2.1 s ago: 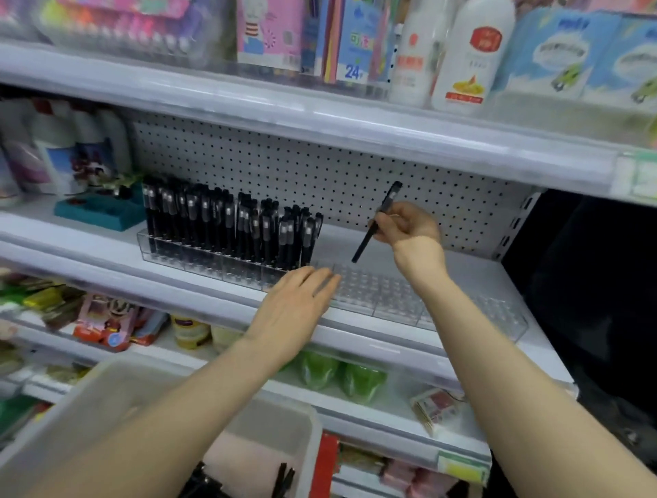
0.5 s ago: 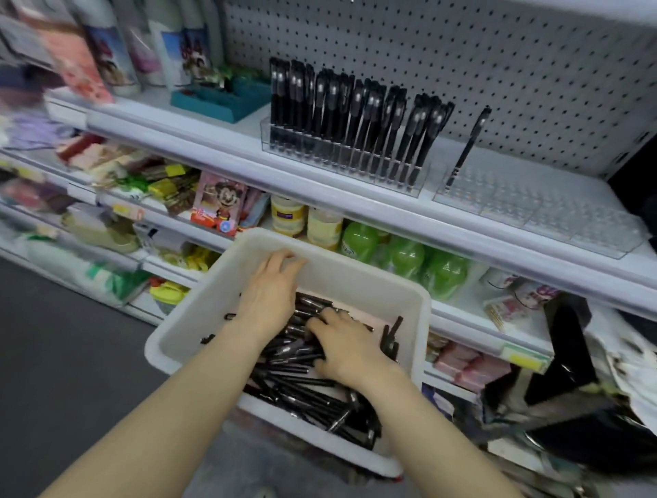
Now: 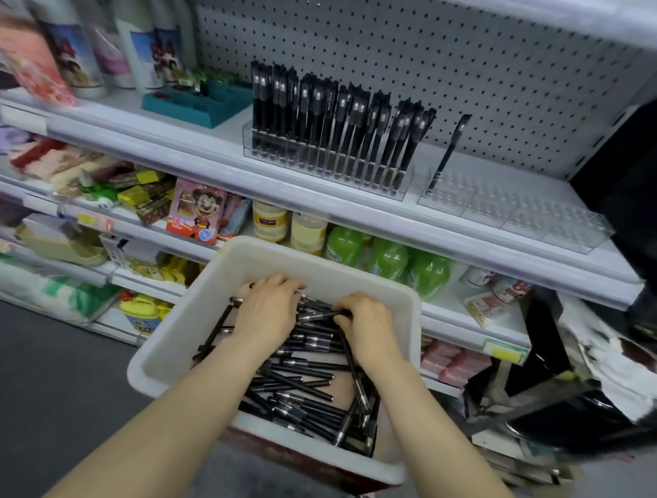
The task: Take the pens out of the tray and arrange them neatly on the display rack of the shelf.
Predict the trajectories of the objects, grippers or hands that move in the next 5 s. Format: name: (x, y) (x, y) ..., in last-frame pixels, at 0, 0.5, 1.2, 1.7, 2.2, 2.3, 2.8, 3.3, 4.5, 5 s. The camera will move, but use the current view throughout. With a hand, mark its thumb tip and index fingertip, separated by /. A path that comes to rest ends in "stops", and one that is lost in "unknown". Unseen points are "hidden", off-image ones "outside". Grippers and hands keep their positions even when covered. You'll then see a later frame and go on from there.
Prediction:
black gel pen: (320, 316) (346, 259) (510, 127) (457, 157) stops
black gel pen: hidden hidden hidden hidden hidden hidden hidden hidden (502, 137) (465, 161)
left hand: (297, 291)/(303, 280) (340, 260)/(339, 260) (398, 207)/(432, 178) (395, 211)/(431, 180) (405, 211)/(429, 183) (408, 206)/(429, 180) (322, 258)/(321, 247) (313, 268)/(310, 259) (396, 208)/(434, 180) (399, 212)/(432, 185)
right hand: (337, 315)/(330, 306) (358, 267)/(355, 250) (506, 135)/(502, 136) (455, 162)/(454, 164) (450, 164)/(449, 166) (451, 164)/(450, 168) (401, 217)/(396, 218) (323, 326)/(330, 320) (513, 130)/(510, 130) (466, 159)/(466, 160)

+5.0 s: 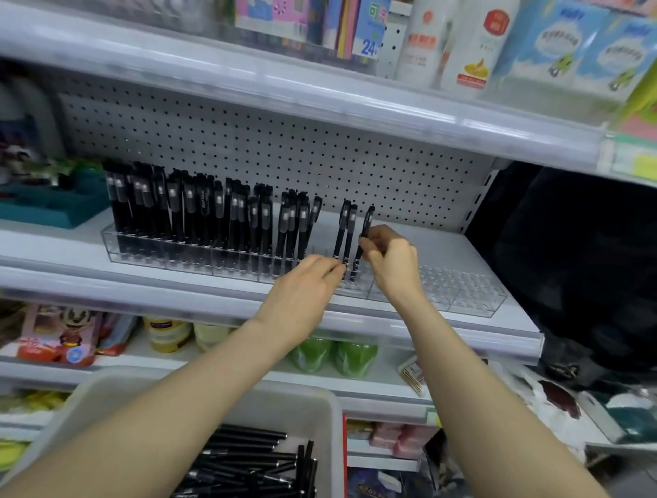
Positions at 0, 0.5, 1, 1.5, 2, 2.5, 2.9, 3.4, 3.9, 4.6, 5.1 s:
black gel pen: hidden hidden hidden hidden (288, 357) (351, 280) (425, 229) (374, 243) stops
left hand: (304, 302)/(334, 269) (248, 331)/(258, 313) (198, 397)/(202, 371) (197, 397)/(201, 374) (237, 361)/(227, 366) (330, 292)/(322, 306) (340, 279)/(343, 253) (314, 296)/(336, 267) (318, 297)/(334, 263) (189, 404)/(203, 370) (187, 402)/(203, 368)
right hand: (362, 239)/(363, 238) (353, 276)/(355, 252) (220, 456)/(229, 451) (216, 491)/(219, 480) (293, 340)/(294, 341) (371, 279)/(364, 248) (422, 231)/(421, 228) (373, 243)/(373, 246) (374, 248)/(378, 248) (234, 440)/(228, 441) (230, 472)/(227, 461)

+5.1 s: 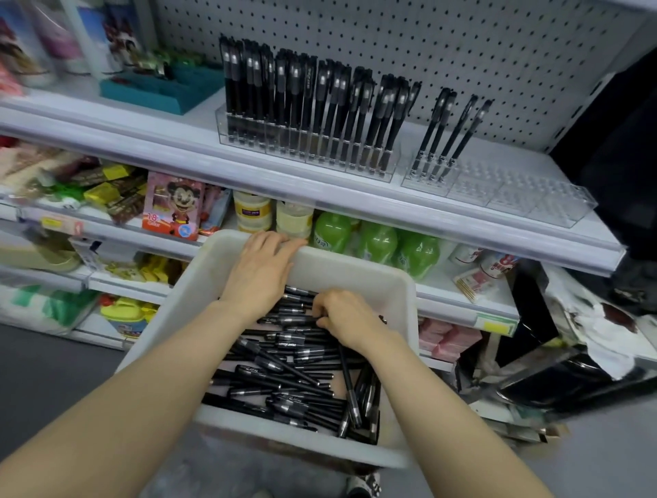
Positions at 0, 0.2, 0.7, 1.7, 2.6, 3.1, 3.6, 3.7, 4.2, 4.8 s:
black gel pen: hidden (332, 285) (500, 145) (475, 140) stops
black gel pen: hidden hidden hidden hidden hidden hidden (365, 236) (408, 211) (546, 119) (490, 136)
left hand: (287, 263)/(299, 240) (289, 260)/(301, 239) (389, 198)/(404, 176) (409, 192)/(432, 163) (286, 271)/(294, 236) (288, 265)/(295, 238) (302, 234)/(307, 227) (327, 226)/(333, 213) (420, 189)/(442, 158) (413, 197)/(441, 162)
right hand: (319, 320)/(316, 314) (334, 289)/(332, 283) (502, 144)/(500, 145) (472, 147)/(473, 148) (325, 282)/(318, 284) (316, 308)/(319, 299) (363, 245)/(367, 246) (402, 216)/(403, 220) (550, 116)/(548, 120) (490, 140)/(490, 146)

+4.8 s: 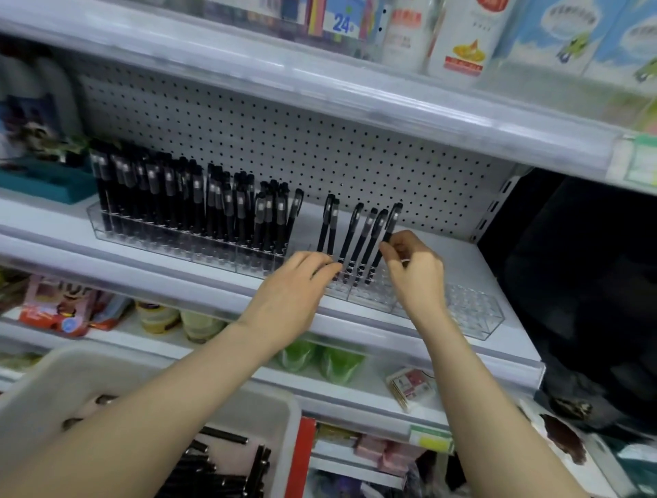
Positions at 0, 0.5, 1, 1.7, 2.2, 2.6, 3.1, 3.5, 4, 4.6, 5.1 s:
black gel pen: hidden hidden hidden hidden (266, 384) (418, 288) (405, 235) (392, 249) stops
left hand: (308, 302)/(336, 266) (297, 304)/(327, 265) (159, 388)/(180, 356) (164, 400)/(185, 358) (200, 341)/(212, 334) (329, 285)/(360, 256) (311, 290)/(364, 257) (313, 289)/(363, 257) (237, 327)/(251, 306) (167, 375)/(189, 355) (169, 378)/(193, 355)
right hand: (385, 244)/(388, 249) (380, 254)/(384, 258) (247, 369)/(245, 356) (207, 446)/(206, 442) (267, 384)/(271, 383) (431, 278)/(437, 267) (412, 228)/(414, 224) (397, 247)/(398, 245) (395, 260)/(412, 246) (211, 422)/(201, 420) (187, 445)/(185, 429)

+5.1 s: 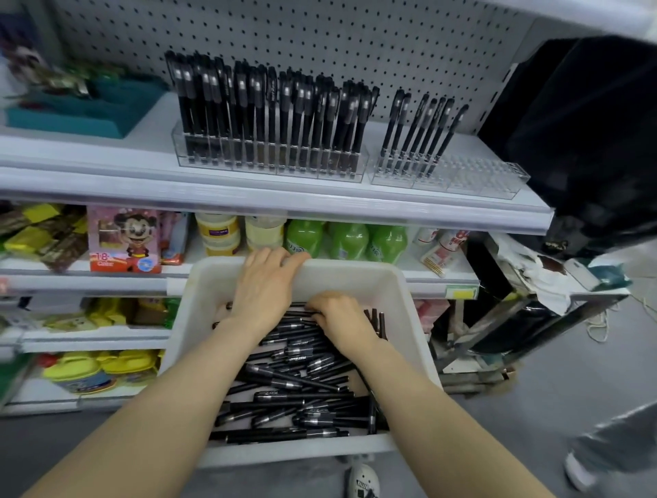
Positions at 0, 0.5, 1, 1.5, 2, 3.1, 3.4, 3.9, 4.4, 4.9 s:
black gel pen: hidden hidden (381, 239) (506, 127) (462, 135) (458, 140) stops
black gel pen: hidden hidden hidden hidden hidden hidden hidden (370, 264) (435, 211) (497, 115)
left hand: (288, 274)/(304, 252) (287, 274)/(304, 251) (332, 210)/(341, 203) (399, 187)/(417, 157) (384, 187)/(422, 152) (300, 279)/(307, 252) (301, 280)/(306, 253) (365, 280)/(357, 282) (435, 201)/(427, 194) (389, 192)/(413, 160)
right hand: (318, 317)/(308, 309) (343, 314)/(333, 310) (378, 240)/(379, 241) (516, 121)/(511, 127) (460, 137)/(458, 144) (377, 257)/(374, 250) (342, 341)/(354, 334) (398, 235)/(400, 239) (437, 216)/(435, 209) (503, 113)/(495, 120)

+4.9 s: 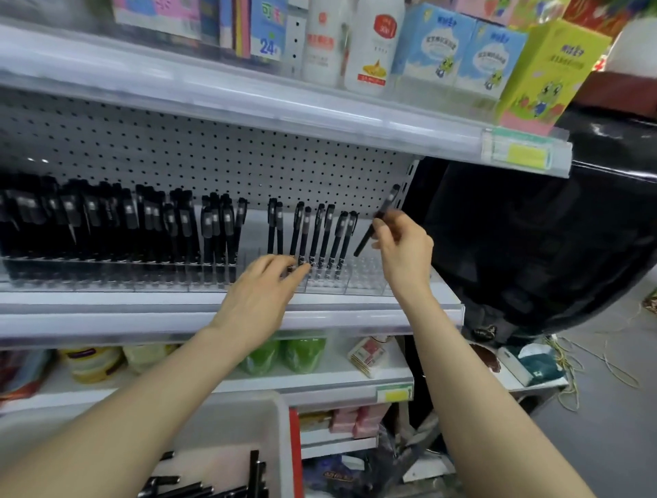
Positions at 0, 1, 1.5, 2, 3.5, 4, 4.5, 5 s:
black gel pen: (377, 220) (356, 237) stops
black gel pen: hidden hidden hidden outside (382, 220) (365, 240) stops
left hand: (275, 301)/(299, 265) (234, 352)/(247, 317) (164, 422)/(189, 384) (175, 418)/(192, 384) (295, 298)/(310, 260) (298, 296)/(312, 256) (207, 376)/(215, 350) (182, 410)/(203, 384)
right hand: (379, 220)/(376, 224) (358, 256)/(361, 247) (244, 419)/(249, 406) (242, 441)/(239, 425) (383, 220)/(382, 217) (364, 244)/(366, 243) (366, 266)/(366, 247) (255, 436)/(247, 426)

